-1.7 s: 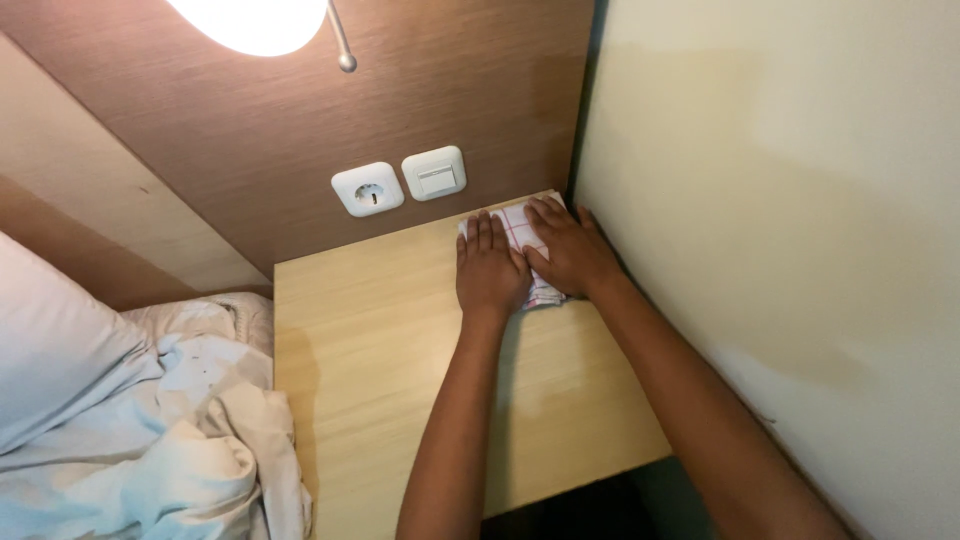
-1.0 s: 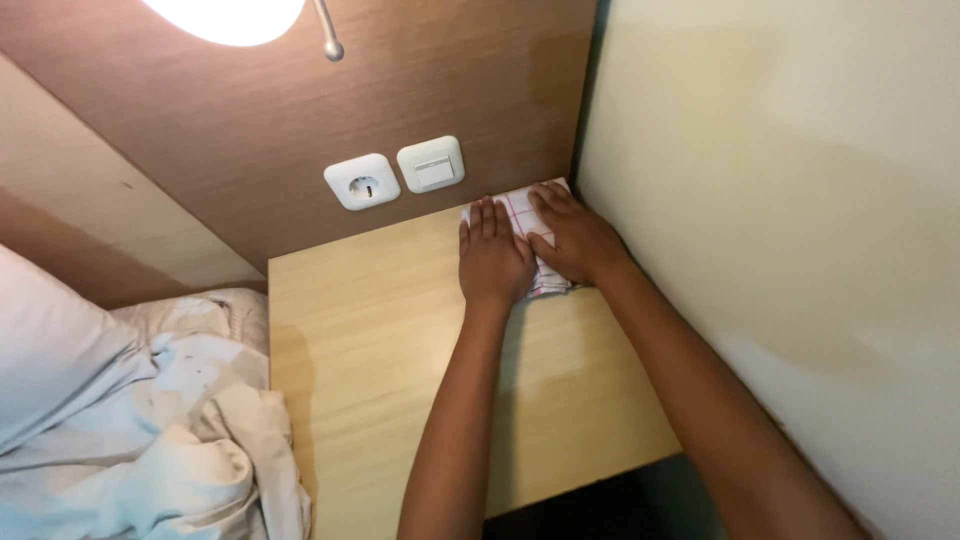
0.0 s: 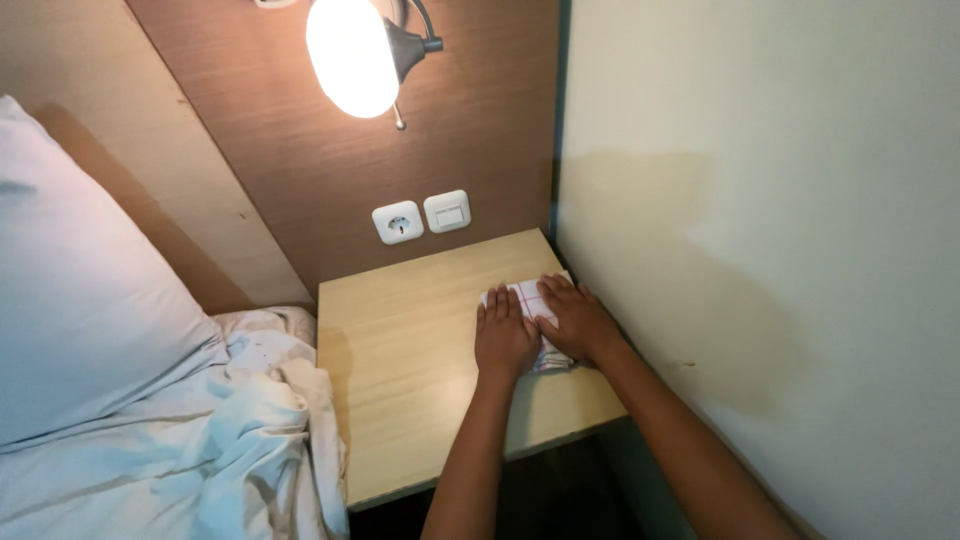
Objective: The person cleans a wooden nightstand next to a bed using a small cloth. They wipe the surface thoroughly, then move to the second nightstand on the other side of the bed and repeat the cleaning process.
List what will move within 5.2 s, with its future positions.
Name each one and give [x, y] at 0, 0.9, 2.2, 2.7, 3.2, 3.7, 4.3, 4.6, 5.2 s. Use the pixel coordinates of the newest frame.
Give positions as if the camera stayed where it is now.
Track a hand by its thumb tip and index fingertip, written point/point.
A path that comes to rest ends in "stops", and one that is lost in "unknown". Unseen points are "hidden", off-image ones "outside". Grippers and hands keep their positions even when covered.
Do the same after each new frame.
white cloth with pink checks: [534, 322] [502, 382] [478, 458] [467, 375] [427, 306] [286, 284] hidden hidden hidden
left hand: [529, 319]/[508, 290] [493, 377]/[470, 344] [457, 473]/[450, 414] [435, 379]/[439, 368] [396, 306]/[408, 293] [233, 295]/[251, 278] unknown
right hand: [538, 320]/[543, 282] [505, 382]/[510, 336] [492, 487]/[482, 415] [475, 373]/[468, 339] [434, 292]/[423, 269] [301, 267]/[273, 240] unknown

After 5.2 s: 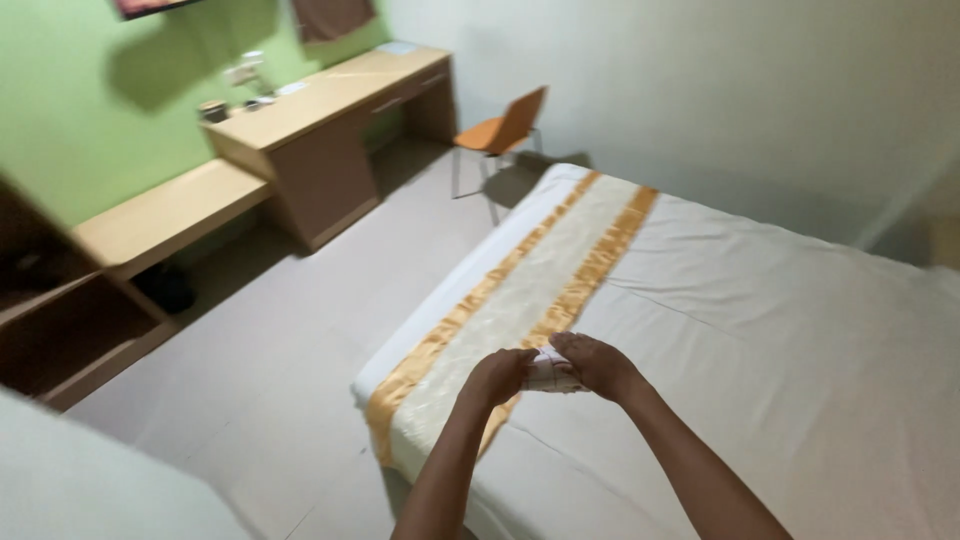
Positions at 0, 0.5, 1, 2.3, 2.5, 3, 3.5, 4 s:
white cloth with pink checks: [549, 369] [429, 343] [363, 330] [380, 247] [394, 243] [402, 218] [408, 193] [452, 170]
left hand: [523, 373]/[536, 360] [407, 353]/[415, 341] [342, 334]/[352, 324] [367, 241]/[380, 239] [381, 237]/[395, 235] [387, 213]/[400, 212] [399, 187]/[410, 186] [442, 166]/[451, 165]
right hand: [566, 361]/[553, 340] [441, 337]/[425, 320] [375, 325]/[362, 306] [383, 244]/[396, 232] [395, 238]/[409, 227] [401, 217]/[415, 208] [407, 189]/[424, 185] [451, 168]/[465, 164]

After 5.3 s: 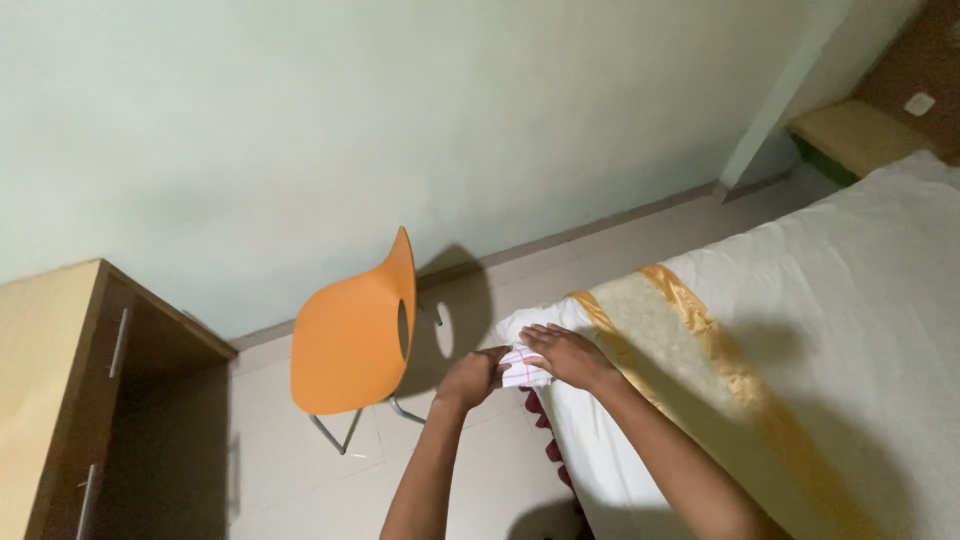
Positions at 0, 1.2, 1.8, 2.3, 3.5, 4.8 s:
white cloth with pink checks: [523, 364] [579, 228] [613, 188] [629, 165] [776, 143] [869, 155]
left hand: [508, 369]/[510, 349] [569, 216]/[575, 211] [600, 190]/[611, 187] [621, 161]/[631, 162] [766, 135]/[774, 139] [855, 156]/[871, 146]
right hand: [527, 362]/[524, 335] [587, 229]/[596, 216] [616, 178]/[630, 172] [635, 155]/[651, 151] [781, 138]/[795, 136] [874, 159]/[888, 158]

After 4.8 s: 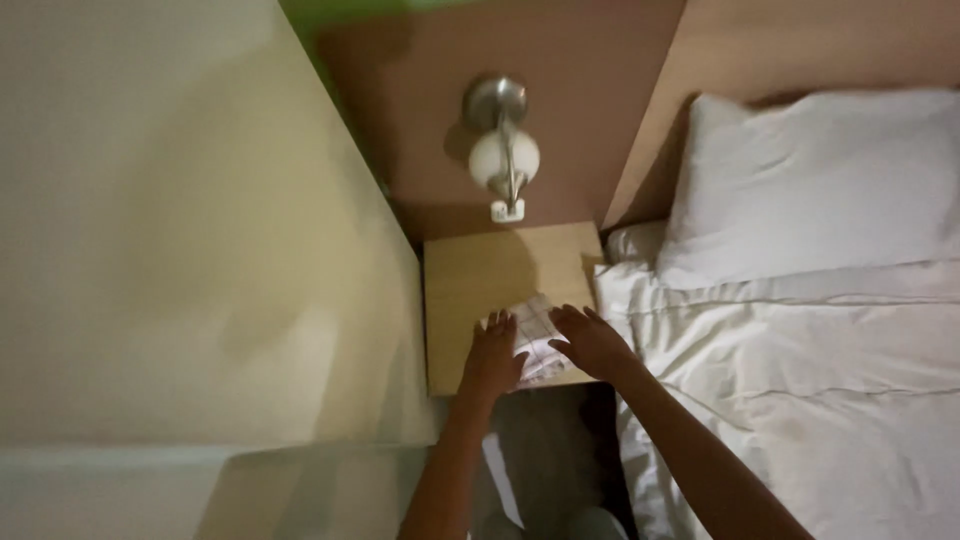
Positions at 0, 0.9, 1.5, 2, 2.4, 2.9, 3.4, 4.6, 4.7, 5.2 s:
white cloth with pink checks: [534, 339] [518, 302] [535, 333] [519, 338] [482, 350] [518, 340] [532, 336] [571, 334] [572, 337] [584, 324]
left hand: [524, 356]/[513, 317] [525, 300]/[515, 277] [526, 323]/[517, 296] [513, 335]/[503, 311] [478, 347]/[467, 322] [513, 338]/[506, 313] [525, 332]/[518, 308] [567, 329]/[560, 303] [568, 333]/[561, 306] [581, 319]/[573, 292]
right hand: [552, 347]/[553, 319] [532, 298]/[531, 275] [543, 318]/[546, 293] [523, 339]/[522, 316] [484, 353]/[480, 330] [521, 344]/[516, 323] [534, 340]/[528, 319] [573, 339]/[569, 315] [574, 341]/[570, 318] [589, 330]/[583, 306]

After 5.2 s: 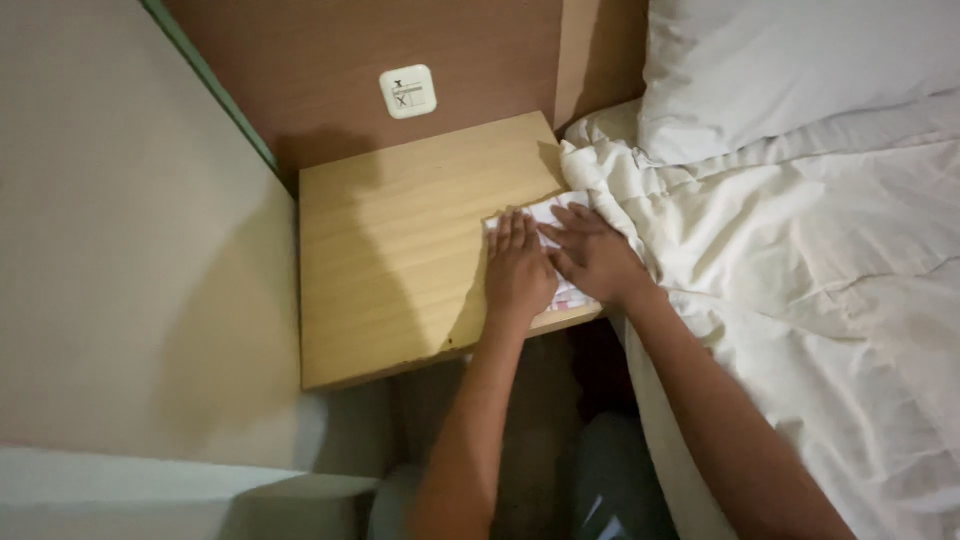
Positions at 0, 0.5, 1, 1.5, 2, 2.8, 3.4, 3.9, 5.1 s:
white cloth with pink checks: [549, 256] [556, 275] [520, 285] [473, 299] [464, 293] [432, 313] [403, 330] [401, 331] [382, 274]
left hand: [544, 251]/[526, 217] [548, 265]/[532, 228] [509, 280]/[496, 242] [464, 295]/[449, 258] [454, 288]/[439, 251] [416, 310]/[403, 272] [396, 325]/[376, 287] [387, 329]/[370, 288] [377, 276]/[354, 239]
right hand: [556, 260]/[541, 227] [559, 272]/[548, 241] [518, 285]/[507, 248] [472, 300]/[459, 262] [461, 291]/[450, 255] [425, 321]/[419, 275] [398, 335]/[384, 288] [398, 332]/[383, 288] [377, 277]/[366, 238]

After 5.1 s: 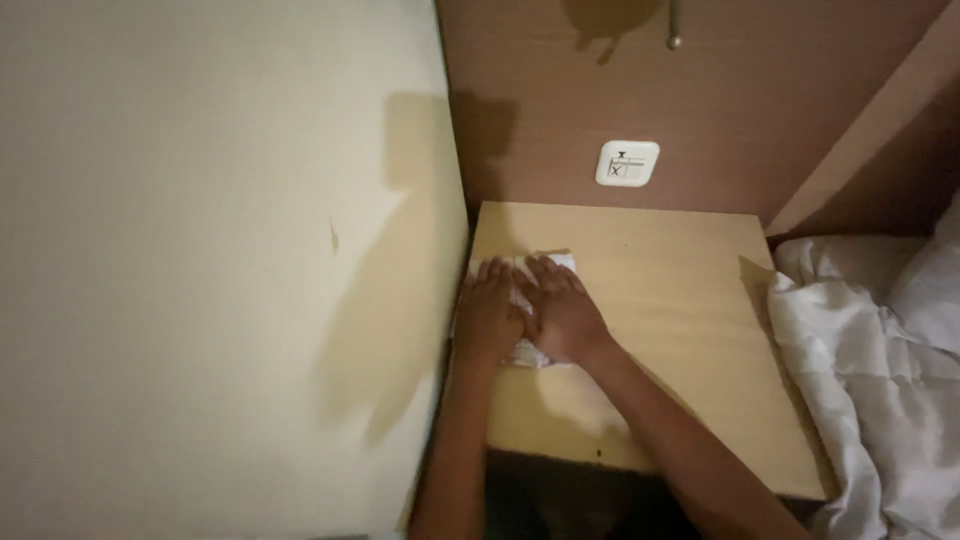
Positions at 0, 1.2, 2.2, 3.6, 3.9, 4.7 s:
white cloth with pink checks: [519, 309] [529, 263] [529, 257] [573, 264] [578, 261] [597, 261]
left hand: [512, 308]/[502, 263] [524, 263]/[512, 225] [513, 251]/[513, 224] [559, 259]/[548, 224] [564, 260]/[553, 225] [582, 257]/[571, 220]
right hand: [516, 312]/[517, 270] [527, 265]/[525, 224] [526, 258]/[525, 222] [574, 261]/[571, 227] [578, 261]/[575, 227] [597, 257]/[595, 222]

